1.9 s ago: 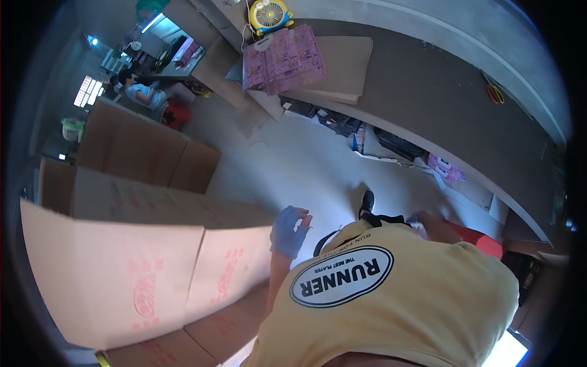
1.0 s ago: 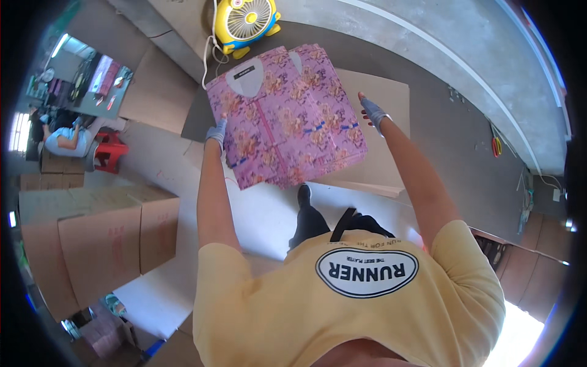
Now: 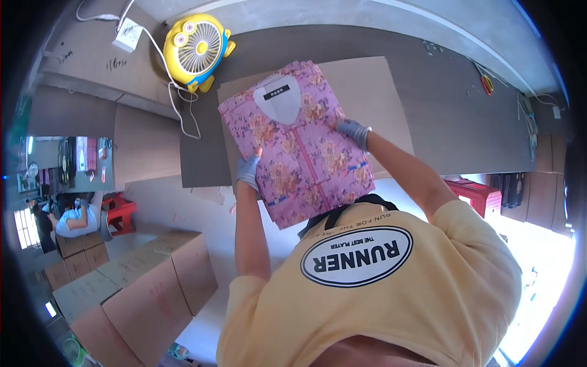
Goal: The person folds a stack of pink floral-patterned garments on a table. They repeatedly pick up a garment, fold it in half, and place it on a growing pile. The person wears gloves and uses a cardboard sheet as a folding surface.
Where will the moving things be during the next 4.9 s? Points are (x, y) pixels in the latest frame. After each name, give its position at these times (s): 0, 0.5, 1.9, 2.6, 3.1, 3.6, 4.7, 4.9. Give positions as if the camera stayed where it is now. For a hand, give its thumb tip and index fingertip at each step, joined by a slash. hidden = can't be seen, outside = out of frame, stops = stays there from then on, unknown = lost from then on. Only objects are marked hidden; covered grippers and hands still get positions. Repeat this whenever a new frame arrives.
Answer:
stack of folded pink floral paper garments: (297, 142) (325, 106) (339, 170) (444, 99) (459, 130) (488, 127) (492, 112) (492, 112)
pile of small gray clips: (433, 48) (433, 48) (433, 48) (433, 48) (433, 48) hidden (382, 19) (396, 25)
left hand: (260, 150)/(243, 148) (280, 152)/(254, 130) (290, 164)/(288, 149) (404, 158)/(403, 131) (423, 150)/(419, 130) (476, 141)/(467, 132) (387, 24)/(372, 14) (401, 27)/(391, 11)
right hand: (329, 126)/(327, 128) (374, 133)/(382, 101) (404, 164)/(408, 135) (465, 147)/(466, 136) (470, 167)/(471, 167) (497, 144)/(503, 156) (415, 46)/(416, 36) (427, 34)/(427, 27)

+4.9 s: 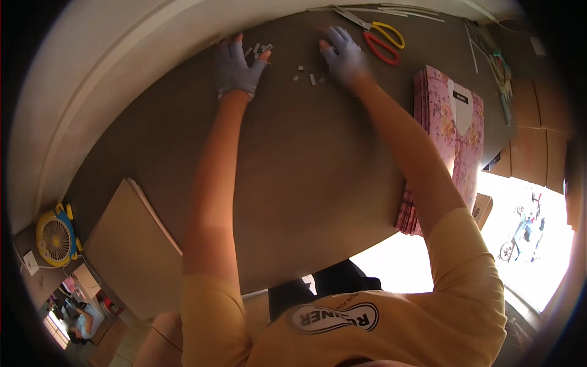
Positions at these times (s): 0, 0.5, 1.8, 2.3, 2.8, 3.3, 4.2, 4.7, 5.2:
stack of folded pink floral paper garments: (448, 142) (448, 142) (448, 142) (437, 168) (445, 153) (456, 188) (434, 137) (447, 165) (447, 165)
stack of brown cardboard sheets: (133, 250) (133, 250) (133, 250) (133, 250) (133, 250) (133, 250) (133, 250) (133, 250) (147, 276)
pile of small gray clips: (261, 50) hidden hidden (313, 93) (313, 93) (313, 93) (313, 93) (315, 93) (274, 88)
left hand: (269, 52)/(243, 31) (332, 80)/(326, 51) (307, 80)/(299, 75) (324, 105)/(297, 90) (317, 242)/(318, 229) (261, 289)/(260, 280) (216, 273)/(196, 270) (214, 269)/(192, 265) (222, 273)/(200, 269)
right hand: (321, 43)/(319, 28) (347, 57)/(337, 47) (341, 284)/(342, 266) (434, 197)/(426, 194) (434, 195)/(450, 189) (377, 177)/(404, 149) (468, 168)/(483, 164) (298, 113)/(321, 73) (223, 78)/(224, 58)

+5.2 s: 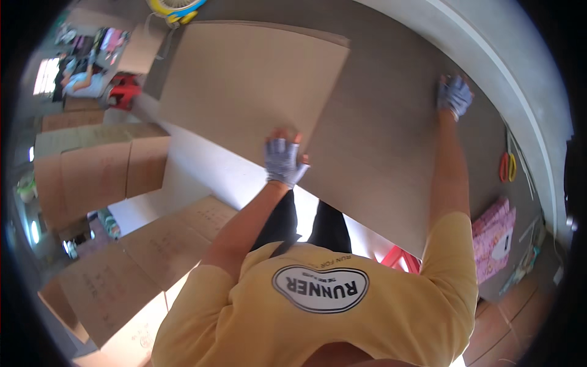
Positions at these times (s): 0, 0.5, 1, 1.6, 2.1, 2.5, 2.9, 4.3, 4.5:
stack of brown cardboard sheets: (255, 87) (256, 89) (253, 84) (312, 108) stops
pink floral paper garment with brown backing: hidden hidden hidden hidden (346, 126) (334, 131) (345, 132) (343, 131) (341, 129)
pile of small gray clips: (462, 118) (452, 88) stops
left hand: (305, 155)/(298, 134) (183, 84)/(175, 82) (190, 67)/(184, 70) (259, 92)/(246, 75) (256, 100)/(244, 93) (275, 80)/(272, 67) (345, 106)/(349, 85) (338, 144)/(349, 125) (338, 142)/(348, 123)
right hand: (444, 79)/(455, 74) (345, 129)/(355, 123) (336, 109)/(351, 120) (417, 163)/(429, 171) (445, 177)/(445, 177) (441, 162)/(455, 147) (369, 125)/(384, 106) (405, 85)/(416, 74) (347, 179)/(366, 158)

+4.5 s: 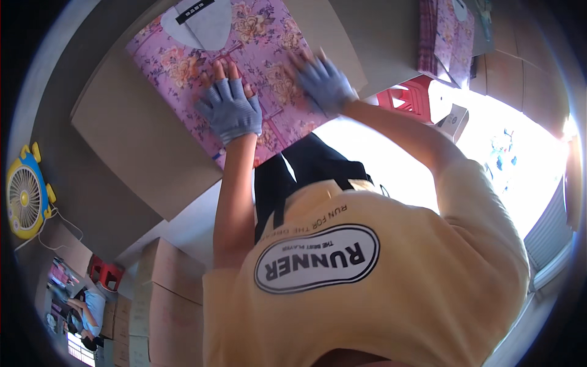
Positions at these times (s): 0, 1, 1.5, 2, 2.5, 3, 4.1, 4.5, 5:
stack of folded pink floral paper garments: (449, 39) (449, 39) (449, 39) (449, 39) (427, 21) outside (376, 5) outside outside
pink floral paper garment with brown backing: (234, 73) (241, 82) (245, 64) (440, 33) (416, 18) outside (382, 3) outside outside
left hand: (247, 85)/(232, 63) (282, 99)/(258, 83) (275, 106)/(253, 88) (422, 39)/(393, 15) (390, 48)/(369, 31) (371, 48)/(346, 32) (368, 44)/(327, 33) (379, 29)/(334, 24) (396, 39)/(372, 15)
right hand: (293, 96)/(283, 64) (233, 221)/(218, 222) (311, 84)/(312, 61) (448, 60)/(457, 56) (428, 53)/(432, 48) (418, 24)/(420, 14) outside outside outside

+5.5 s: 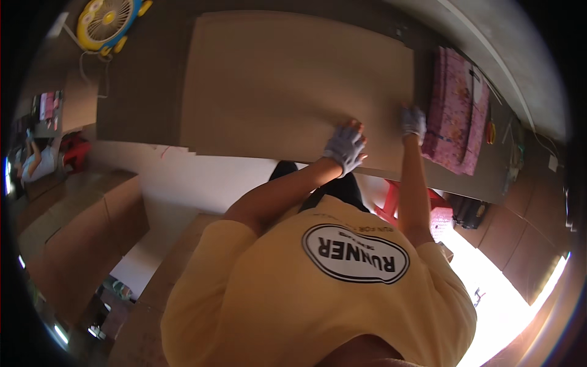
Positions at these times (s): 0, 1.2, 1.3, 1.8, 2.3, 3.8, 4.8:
pink floral paper garment with brown backing: (303, 94) (325, 93) (320, 91) (318, 86) (321, 94) (328, 93) (461, 115)
left hand: (359, 153)/(361, 136) (310, 75)/(307, 59) (309, 74)/(307, 58) (309, 83)/(309, 65) (322, 112)/(322, 90) (319, 134)/(314, 119) (419, 160)/(425, 150)
right hand: (401, 105)/(409, 110) (344, 81)/(355, 61) (335, 82)/(346, 62) (321, 85)/(332, 68) (356, 34)/(364, 23) (348, 133)/(360, 128) (462, 136)/(477, 134)

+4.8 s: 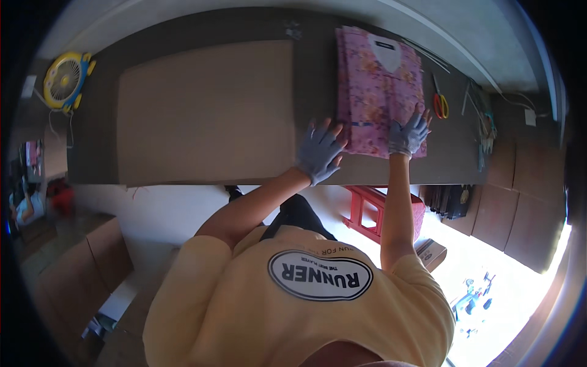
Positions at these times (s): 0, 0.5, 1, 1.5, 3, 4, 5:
pink floral paper garment with brown backing: (207, 112) (190, 119) (204, 115) (201, 118) (207, 115) (188, 138) (211, 132)
left hand: (337, 156)/(341, 144) (256, 180)/(257, 160) (144, 137)/(139, 140) (197, 110)/(186, 91) (219, 139)/(216, 121) (238, 156)/(230, 136) (222, 159)/(224, 128)
right hand: (392, 115)/(411, 107) (292, 106)/(310, 106) (331, 91)/(338, 91) (245, 88)/(250, 65) (240, 148)/(237, 122) (168, 217)/(153, 208) (230, 191)/(233, 176)

